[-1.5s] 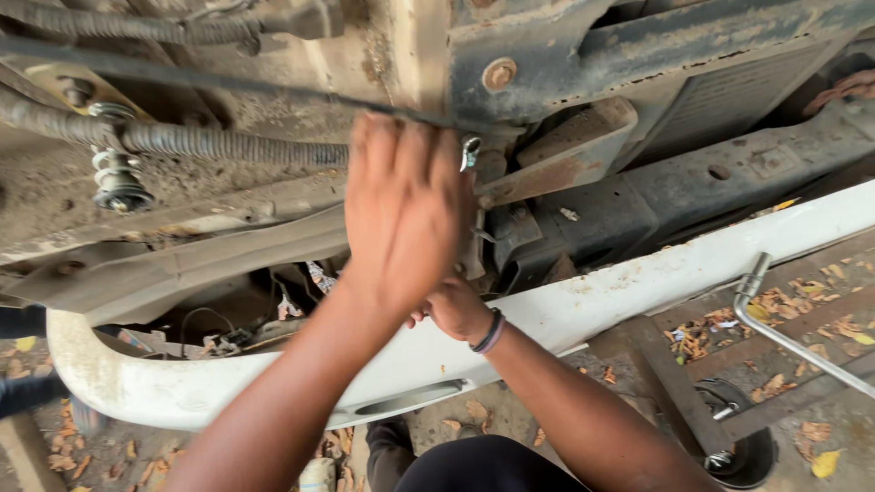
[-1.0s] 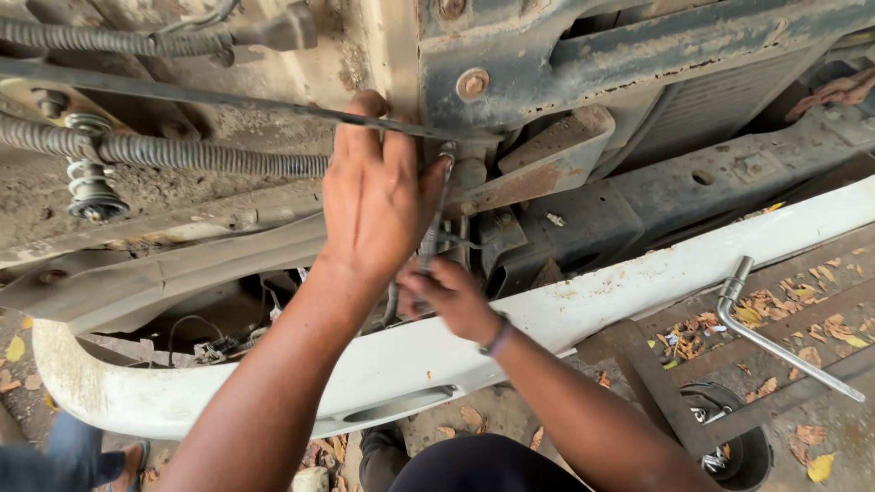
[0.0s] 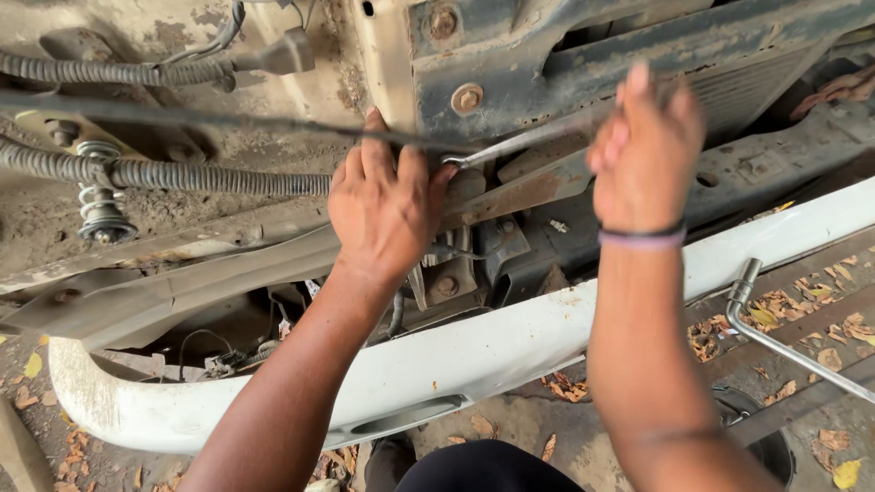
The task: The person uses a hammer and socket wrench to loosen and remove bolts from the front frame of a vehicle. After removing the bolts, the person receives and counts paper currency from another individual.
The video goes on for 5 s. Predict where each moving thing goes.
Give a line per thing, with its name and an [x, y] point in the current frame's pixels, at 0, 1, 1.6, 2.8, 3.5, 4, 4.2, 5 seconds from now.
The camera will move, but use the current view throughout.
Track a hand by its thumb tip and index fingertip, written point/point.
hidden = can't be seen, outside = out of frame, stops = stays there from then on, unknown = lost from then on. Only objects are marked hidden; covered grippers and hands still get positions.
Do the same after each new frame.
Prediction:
silver offset ring wrench: [554, 131] [510, 192] [410, 26] hidden [531, 172] [414, 75] [568, 121] [555, 154]
left hand: [447, 172]/[413, 144] [440, 164]/[408, 136] [439, 167]/[402, 140] [435, 175]/[398, 134] [441, 170]/[400, 136] [438, 172]/[402, 131] [443, 172]/[400, 138] [437, 174]/[408, 131]
right hand: [644, 59]/[645, 87] [576, 190]/[564, 200] [368, 40]/[423, 42] unknown

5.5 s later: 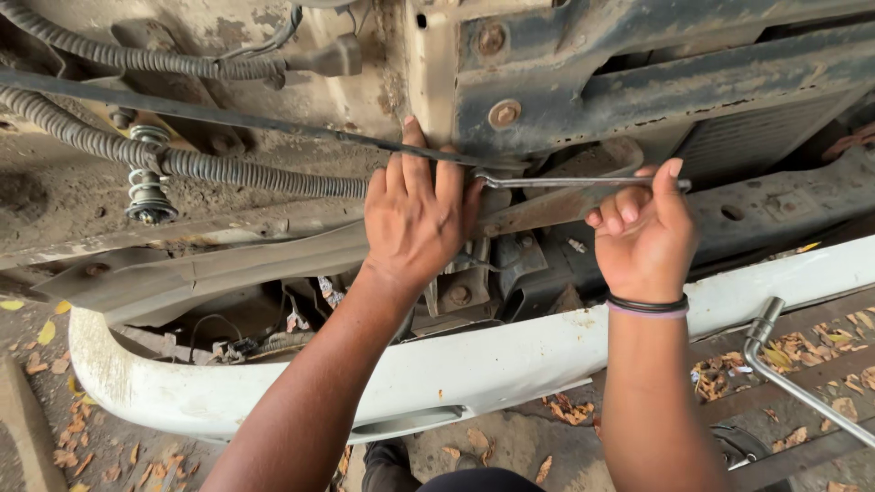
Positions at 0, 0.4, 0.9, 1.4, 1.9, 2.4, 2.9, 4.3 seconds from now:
silver offset ring wrench: [581, 182] [602, 127] [609, 131] [554, 192] [597, 135] [619, 145] [555, 183] [567, 180]
left hand: [474, 179]/[442, 138] [475, 176]/[445, 137] [478, 185]/[443, 136] [475, 179]/[442, 139] [473, 177]/[434, 133] [473, 182]/[433, 136] [470, 174]/[429, 125] [472, 176]/[417, 103]
right hand: [679, 163]/[646, 175] [668, 76]/[668, 97] [654, 71]/[629, 110] [641, 181]/[610, 199] [659, 90]/[652, 108] [700, 106]/[655, 141] [633, 174]/[625, 191] [660, 171]/[633, 189]

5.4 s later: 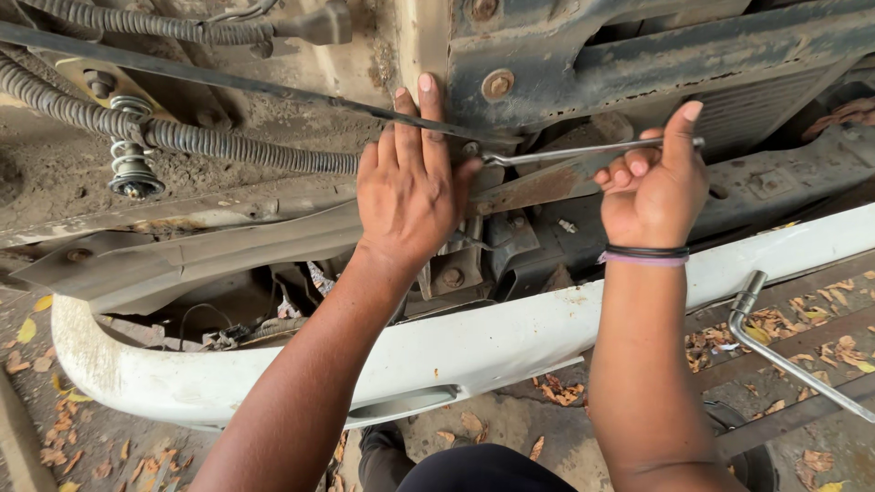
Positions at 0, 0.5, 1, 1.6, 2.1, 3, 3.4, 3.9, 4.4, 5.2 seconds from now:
silver offset ring wrench: [591, 150] [554, 167] [529, 185] [498, 110] [566, 158] [585, 83] [542, 179] [563, 123] [576, 135] [424, 67]
left hand: [472, 162]/[418, 81] [474, 155]/[423, 80] [469, 149]/[416, 74] [463, 153]/[425, 83] [472, 154]/[424, 77] [475, 158]/[425, 79] [473, 156]/[422, 82] [474, 161]/[427, 93] [470, 163]/[421, 90] [454, 119]/[403, 77]
right hand: [699, 113]/[650, 143] [648, 146]/[610, 170] [598, 186]/[568, 210] outside/[549, 16] [667, 129]/[626, 150] [634, 8]/[624, 47] [603, 177]/[579, 188] [642, 50]/[636, 66] [681, 78]/[641, 92] [419, 55]/[436, 63]

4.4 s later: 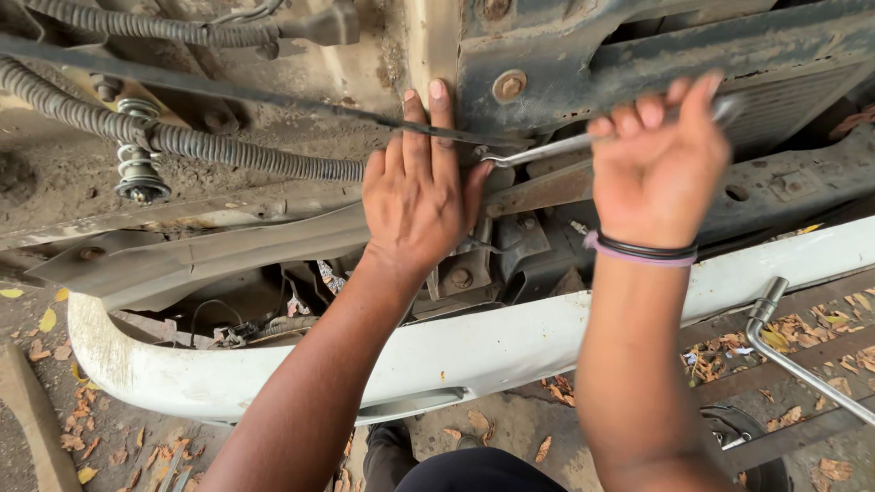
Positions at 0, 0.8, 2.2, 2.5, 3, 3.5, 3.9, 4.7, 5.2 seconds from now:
silver offset ring wrench: [588, 139] [431, 75] [581, 142] [571, 151] [525, 148] [575, 154] [388, 78] [565, 109] [578, 148]
left hand: [478, 168]/[428, 96] [462, 124]/[410, 82] [479, 167]/[426, 100] [476, 161]/[426, 95] [473, 167]/[429, 97] [478, 160]/[426, 94] [466, 177]/[439, 105] [475, 162]/[429, 97] [477, 166]/[417, 94]
right hand: [698, 82]/[655, 96] [426, 63]/[444, 70] [693, 79]/[653, 105] [682, 100]/[644, 126] [611, 35]/[579, 88] [674, 114]/[641, 134] [404, 91]/[416, 109] [665, 19]/[609, 67] [682, 100]/[642, 126]

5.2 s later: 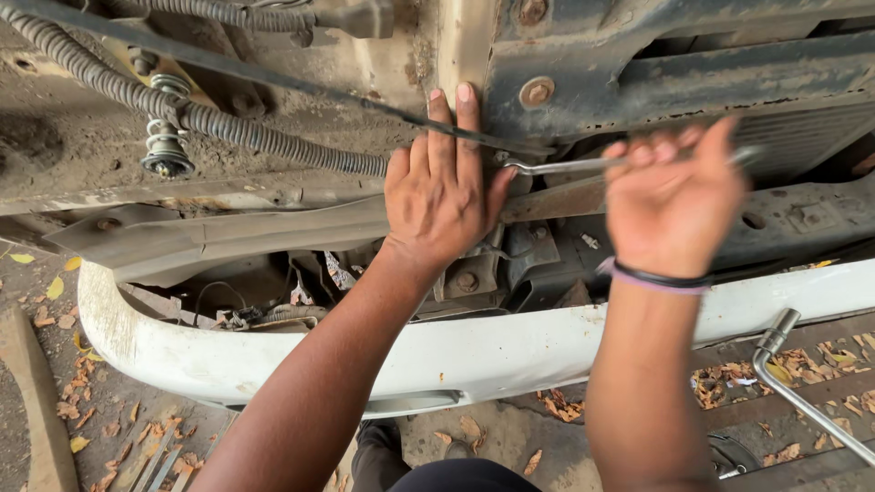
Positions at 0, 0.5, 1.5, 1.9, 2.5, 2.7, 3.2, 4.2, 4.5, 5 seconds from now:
silver offset ring wrench: [615, 161] [611, 170] [618, 159] [484, 79] [621, 129] [356, 101] [588, 182] [627, 154] [388, 97] [591, 179]
left hand: [509, 170]/[458, 92] [507, 161]/[469, 90] [509, 161]/[470, 88] [507, 168]/[467, 92] [509, 167]/[473, 95] [507, 176]/[482, 115] [506, 162]/[464, 89] [505, 162]/[468, 94] [494, 173]/[478, 108] [505, 161]/[465, 90]
right hand: [732, 122]/[686, 145] [708, 143]/[674, 165] [725, 123]/[682, 145] [458, 58]/[472, 97] [723, 70]/[673, 102] [421, 96]/[454, 120] [671, 162]/[644, 178] [732, 110]/[685, 134] [399, 108]/[417, 108] [680, 151]/[648, 170]

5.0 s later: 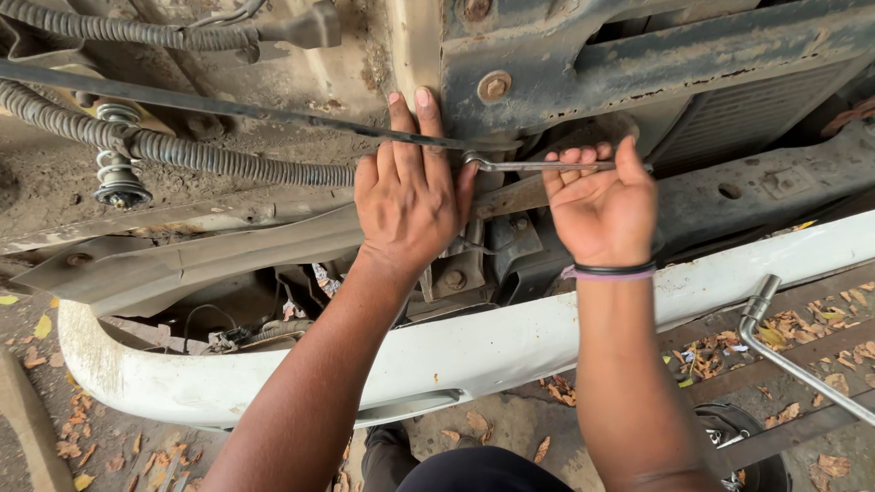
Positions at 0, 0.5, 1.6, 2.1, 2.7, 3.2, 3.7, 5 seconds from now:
silver offset ring wrench: [558, 165] [353, 139] [562, 151] [586, 152] [406, 106] [598, 129] [578, 134] [316, 100]
left hand: [468, 156]/[416, 92] [456, 171]/[431, 105] [476, 164]/[425, 95] [472, 158]/[419, 96] [455, 164]/[423, 111] [471, 168]/[424, 107] [484, 172]/[424, 102] [471, 167]/[426, 97]
right hand: [641, 128]/[612, 150] [373, 141]/[399, 151] [659, 98]/[628, 120] [666, 124]/[629, 143] [389, 86]/[394, 98] [638, 73]/[604, 105] [685, 66]/[640, 89] [445, 61]/[443, 51]

